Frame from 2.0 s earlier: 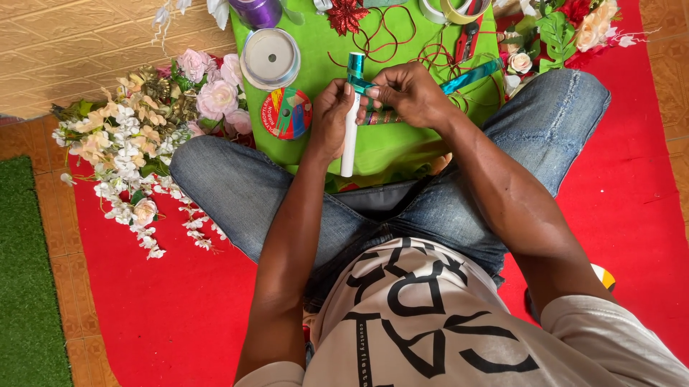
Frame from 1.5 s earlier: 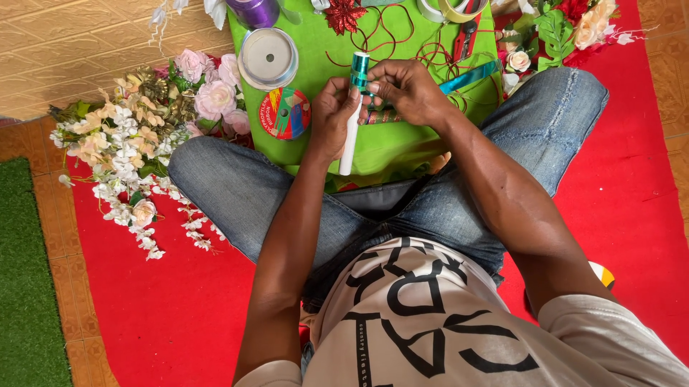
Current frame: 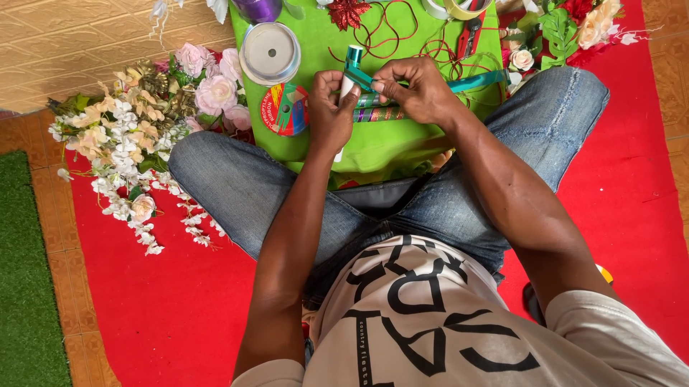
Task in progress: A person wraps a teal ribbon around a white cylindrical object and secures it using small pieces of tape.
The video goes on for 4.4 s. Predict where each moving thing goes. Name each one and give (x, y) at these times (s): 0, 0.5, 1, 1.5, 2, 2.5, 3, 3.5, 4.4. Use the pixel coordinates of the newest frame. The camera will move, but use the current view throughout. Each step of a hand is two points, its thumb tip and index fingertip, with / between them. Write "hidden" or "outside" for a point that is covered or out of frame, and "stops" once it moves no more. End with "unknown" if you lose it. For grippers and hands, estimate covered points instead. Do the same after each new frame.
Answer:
white cylindrical tube: (346, 101) (353, 107) (356, 108) (351, 108) (356, 110) (356, 121) (358, 118) (359, 117) (363, 111)
left hand: (358, 87)/(344, 77) (356, 84)/(356, 77) (357, 85)/(360, 78) (356, 85)/(351, 80) (354, 84)/(359, 81) (342, 78)/(366, 96) (347, 83)/(367, 90) (357, 87)/(361, 93) (357, 84)/(363, 94)
right hand: (372, 83)/(372, 89) (376, 77)/(375, 84) (376, 76)/(376, 85) (374, 80)/(373, 90) (373, 78)/(374, 88) (365, 94)/(365, 103) (368, 86)/(367, 95) (370, 87)/(368, 89) (371, 86)/(375, 84)

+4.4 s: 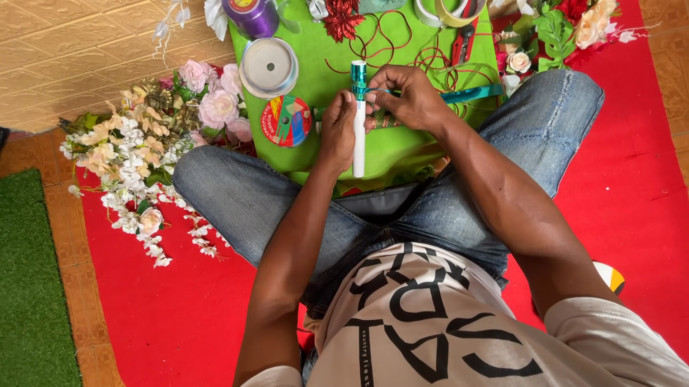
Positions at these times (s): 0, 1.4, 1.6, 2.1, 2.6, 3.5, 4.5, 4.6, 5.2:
white cylindrical tube: (360, 120) (353, 117) (356, 111) (354, 107) (356, 107) (349, 117) stops
left hand: (352, 95)/(358, 104) (347, 93)/(361, 99) (357, 96)/(363, 97) (359, 98)/(357, 89) (358, 99)/(361, 90) (341, 92)/(344, 101) (354, 94)/(357, 101) (354, 94)/(356, 101) (351, 92)/(351, 98)
right hand: (366, 96)/(369, 94) (355, 113)/(361, 104) (361, 108)/(366, 100) (364, 104)/(369, 104) (364, 103)/(368, 102) (369, 93)/(369, 89) (362, 99)/(366, 108) (364, 100)/(370, 110) (372, 94)/(378, 112)

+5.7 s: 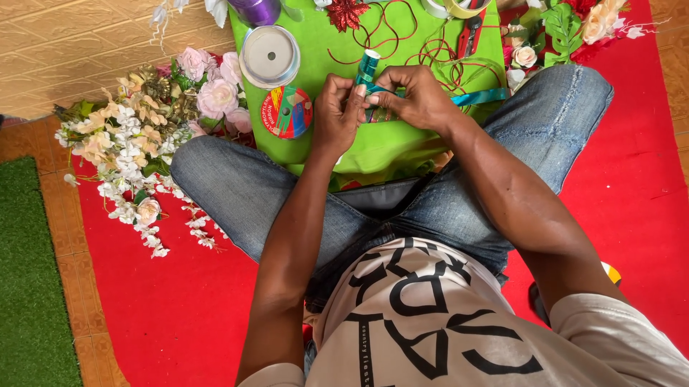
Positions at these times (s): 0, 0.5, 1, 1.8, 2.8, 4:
white cylindrical tube: (356, 102) (340, 100) (340, 101) (347, 113) (355, 124) (345, 125)
shiny teal ribbon: (379, 91) (369, 83) (394, 88) (402, 105) (394, 110) (393, 109)
left hand: (363, 87)/(356, 91) (339, 78)/(338, 83) (343, 82)/(340, 87) (350, 95)/(348, 96) (357, 112)/(356, 109) (348, 104)/(347, 105)
right hand: (367, 98)/(382, 101) (378, 84)/(383, 95) (399, 63)/(395, 60) (409, 75)/(406, 86) (406, 97)/(403, 109) (404, 99)/(401, 111)

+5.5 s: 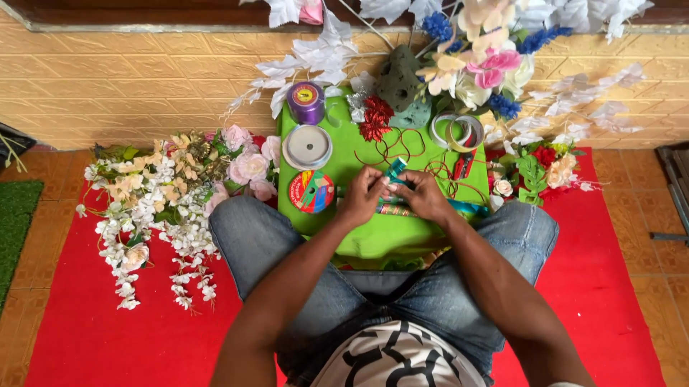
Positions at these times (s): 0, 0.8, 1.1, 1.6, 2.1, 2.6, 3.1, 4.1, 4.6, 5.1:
white cylindrical tube: (382, 187) (369, 199) (371, 202) (372, 205) stops
shiny teal ribbon: (403, 183) (389, 180) (390, 184) (390, 188) stops
left hand: (386, 180)/(383, 176) (375, 177)/(374, 178) (376, 179)/(375, 180) (380, 182)/(376, 184) (381, 186)/(377, 187) (375, 185)/(378, 190) stops

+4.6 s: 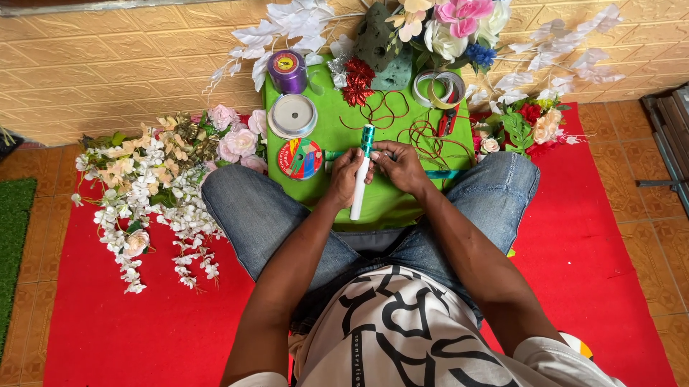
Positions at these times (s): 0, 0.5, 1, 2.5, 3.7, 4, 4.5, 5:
white cylindrical tube: (362, 172) (362, 169) (360, 170) (352, 162) (350, 161) (348, 160) (355, 161) (355, 162)
left hand: (362, 150)/(366, 157) (361, 147)/(366, 156) (363, 147)/(366, 154) (351, 142)/(360, 149) (348, 141)/(357, 148) (346, 140)/(355, 147) (355, 143)/(364, 150) (357, 144)/(365, 152)
right hand: (371, 154)/(366, 148) (372, 153)/(364, 144) (374, 152)/(367, 145) (383, 142)/(381, 139) (374, 144)/(372, 149) (379, 142)/(379, 143) (364, 156)/(366, 153) (359, 156)/(361, 151)

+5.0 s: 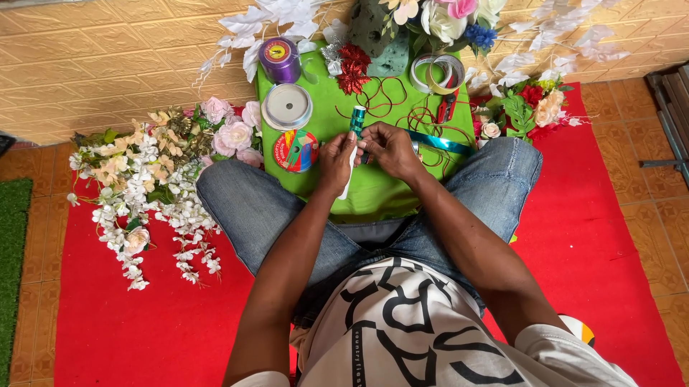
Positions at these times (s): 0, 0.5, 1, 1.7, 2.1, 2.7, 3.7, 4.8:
shiny teal ribbon: (365, 135) (363, 134) (394, 128) (366, 136) stops
right hand: (355, 147)/(358, 141) (363, 140)/(365, 142) (362, 141)/(362, 135) (365, 145)/(365, 149) (373, 138)/(375, 142) (373, 140)/(373, 137) (369, 139)/(373, 143) (365, 137)/(370, 144)

